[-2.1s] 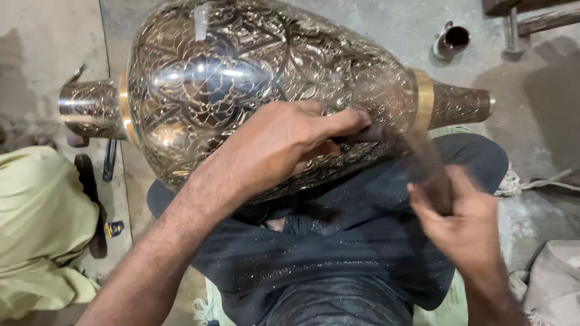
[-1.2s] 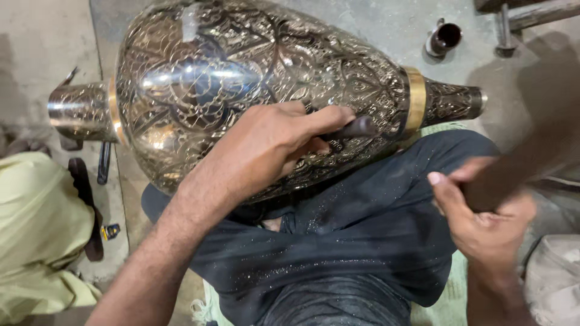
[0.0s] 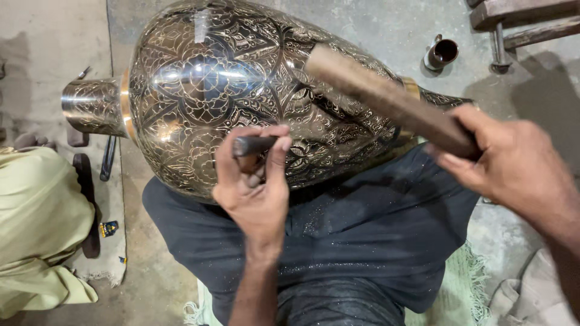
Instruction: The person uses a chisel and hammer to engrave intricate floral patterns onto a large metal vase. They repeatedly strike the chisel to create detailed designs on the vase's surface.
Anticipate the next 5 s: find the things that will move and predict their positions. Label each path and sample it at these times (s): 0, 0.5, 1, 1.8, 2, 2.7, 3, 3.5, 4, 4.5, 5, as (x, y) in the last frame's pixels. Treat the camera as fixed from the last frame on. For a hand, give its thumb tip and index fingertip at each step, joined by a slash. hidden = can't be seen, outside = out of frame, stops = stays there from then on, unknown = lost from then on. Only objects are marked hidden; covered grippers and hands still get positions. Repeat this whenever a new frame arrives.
dark metal chisel: (257, 144) (266, 153) (265, 140) (266, 159) (278, 149) (266, 128) (260, 117) (246, 94) (359, 130) stops
wooden mallet stick: (394, 101) (367, 101) (239, 178) (302, 125) (326, 93) (247, 159) (293, 153) (395, 97) (395, 153) (436, 141) (414, 153)
left hand: (281, 137)/(253, 121) (287, 142)/(256, 142) (291, 144)/(275, 129) (284, 140)/(275, 134) (293, 144)/(272, 138) (294, 150)/(282, 132) (302, 150)/(295, 136) (272, 115)/(254, 88) (345, 138)/(364, 125) stops
right hand: (441, 159)/(456, 138) (458, 127)/(448, 95) (442, 146)/(412, 109) (438, 110)/(428, 95) (451, 103)/(439, 81) (421, 136)/(411, 114) (407, 126)/(388, 104) (393, 178)/(401, 149) (391, 210)/(404, 194) (414, 200)/(438, 180) (407, 196)/(425, 179)

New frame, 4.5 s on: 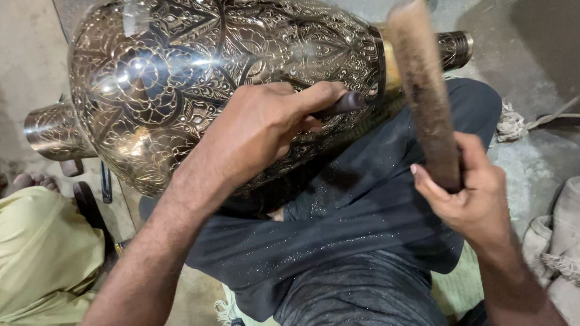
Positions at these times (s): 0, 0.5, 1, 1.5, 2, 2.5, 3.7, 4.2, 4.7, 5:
dark metal chisel: (337, 104) (335, 104) (332, 108) (333, 109) (330, 115) (331, 113) (330, 106) (321, 114) (321, 113) (328, 109)
wooden mallet stick: (428, 98) (404, 117) (396, 115) (488, 99) (386, 123) (388, 121) (432, 117) (379, 119) (379, 116) (414, 109)
left hand: (320, 118)/(336, 95) (320, 117)/(334, 94) (316, 121)/(324, 105) (316, 119)/(330, 98) (317, 125)/(327, 110) (316, 123)/(329, 104) (314, 117)/(327, 97) (312, 124)/(331, 101) (311, 122)/(319, 103) (312, 120)/(327, 102)
right hand: (415, 170)/(438, 141) (405, 167)/(422, 144) (407, 180)/(423, 162) (402, 170)/(421, 168) (396, 177)/(409, 168) (397, 172)/(412, 159) (392, 169)/(408, 157) (390, 172)/(408, 169) (388, 171)/(407, 161) (394, 166)/(408, 164)

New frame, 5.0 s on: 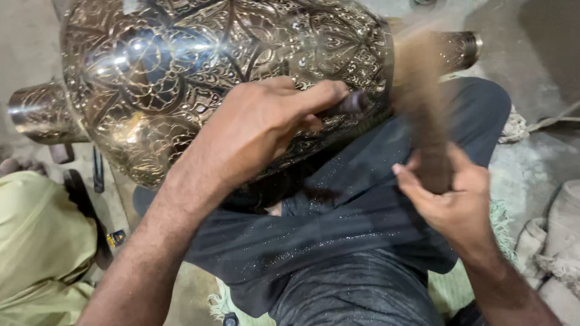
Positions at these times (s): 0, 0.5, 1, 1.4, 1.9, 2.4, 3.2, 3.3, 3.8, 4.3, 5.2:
dark metal chisel: (339, 105) (336, 106) (331, 102) (331, 104) (329, 101) (323, 99) (335, 55) (360, 108) (354, 149) (358, 145) (351, 143)
wooden mallet stick: (426, 109) (404, 106) (395, 104) (516, 149) (507, 99) (405, 97) (373, 126) (376, 132) (372, 147) (437, 185) (407, 161)
left hand: (321, 115)/(338, 97) (316, 115)/(336, 95) (303, 109)/(327, 93) (311, 118)/(323, 93) (296, 107)/(331, 88) (309, 115)/(321, 85) (327, 88)/(360, 53) (329, 114)/(365, 105) (329, 134)/(369, 133) (334, 127)/(375, 126) (324, 126)/(364, 120)
right hand: (401, 167)/(416, 166) (404, 166)/(421, 159) (409, 163)/(427, 152) (403, 167)/(424, 166) (418, 165)/(439, 171) (410, 161)/(433, 150) (369, 188)/(374, 169) (355, 194)/(363, 181) (346, 197)/(355, 189) (354, 197)/(367, 195) (356, 195)/(370, 199)

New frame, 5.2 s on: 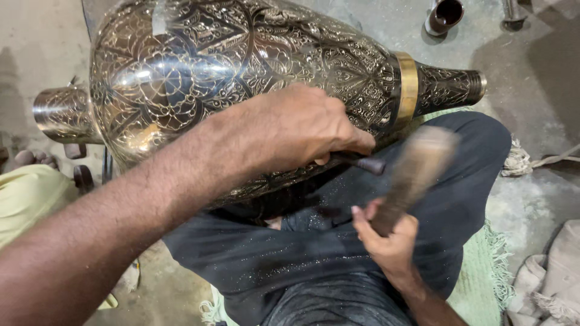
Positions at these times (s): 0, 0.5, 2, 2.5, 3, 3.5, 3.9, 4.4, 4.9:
large engraved metal vase: (248, 94) (248, 94) (244, 116) (237, 114) (245, 105) stops
dark metal chisel: (357, 162) (2, 46) hidden (70, 108) (60, 177) (41, 115) (328, 131) (354, 139) (352, 139)
wooden mallet stick: (411, 181) (381, 205) (348, 263) (348, 263) (348, 263) (365, 258) (457, 208) (405, 162) (396, 150)
left hand: (333, 144)/(371, 141) (108, 97)/(73, 62) (33, 133)/(64, 114) (31, 136)/(61, 110) (50, 165)/(34, 164) (68, 140)/(47, 89) (326, 141)/(348, 108) (338, 149)/(363, 129) (325, 135)/(358, 124)
right hand: (358, 211)/(371, 216) (378, 255)/(385, 238) (468, 68)/(459, 93) (497, 40)/(480, 65) (494, 143)/(510, 123) (406, 284)/(389, 255) (439, 254)/(439, 222) (406, 216)/(419, 195) (413, 210)/(426, 186)

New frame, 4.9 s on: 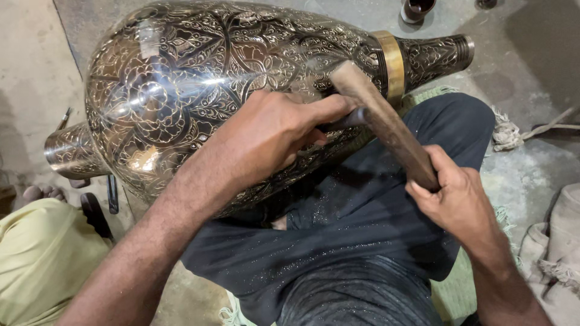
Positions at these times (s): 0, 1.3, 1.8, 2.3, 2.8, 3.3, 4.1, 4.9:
dark metal chisel: (341, 120) (339, 115) (337, 118) (342, 117) (341, 114) (339, 121) (338, 120) (333, 111)
wooden mallet stick: (385, 127) (486, 103) (415, 121) (485, 101) (488, 97) (391, 122) (465, 105) (495, 142)
right hand: (411, 183)/(420, 158) (412, 169)/(423, 163) (403, 172)/(415, 165) (410, 168)/(423, 165) (401, 165)/(420, 157) (400, 178)/(413, 164) (404, 169)/(420, 164) (411, 161)/(432, 159)

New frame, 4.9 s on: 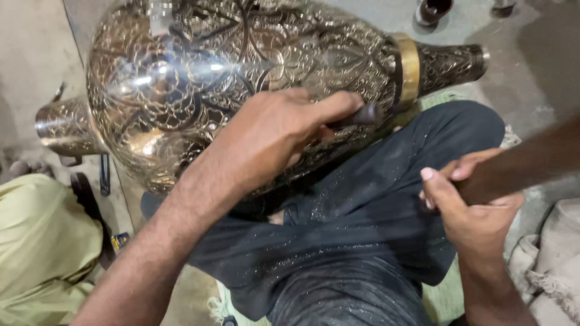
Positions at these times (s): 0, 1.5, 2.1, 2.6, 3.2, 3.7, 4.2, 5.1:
dark metal chisel: (352, 116) (345, 118) (274, 83) (268, 153) (276, 164) (270, 132) (187, 153) (354, 26)
wooden mallet stick: (521, 163) (518, 113) (458, 98) (388, 91) (336, 134) (283, 171) (368, 82) (417, 71)
left hand: (325, 129)/(352, 109) (322, 131)/(343, 106) (282, 103)/(275, 71) (294, 137)/(262, 134) (291, 143)/(271, 125) (295, 140)/(286, 134) (236, 135)/(212, 130) (348, 47)/(355, 24)
right hand: (425, 172)/(447, 172) (421, 169)/(437, 171) (411, 177)/(431, 158) (449, 134)/(454, 108) (468, 143)/(450, 102) (453, 140)/(442, 104) (452, 120)/(460, 87) (463, 108)/(470, 77)

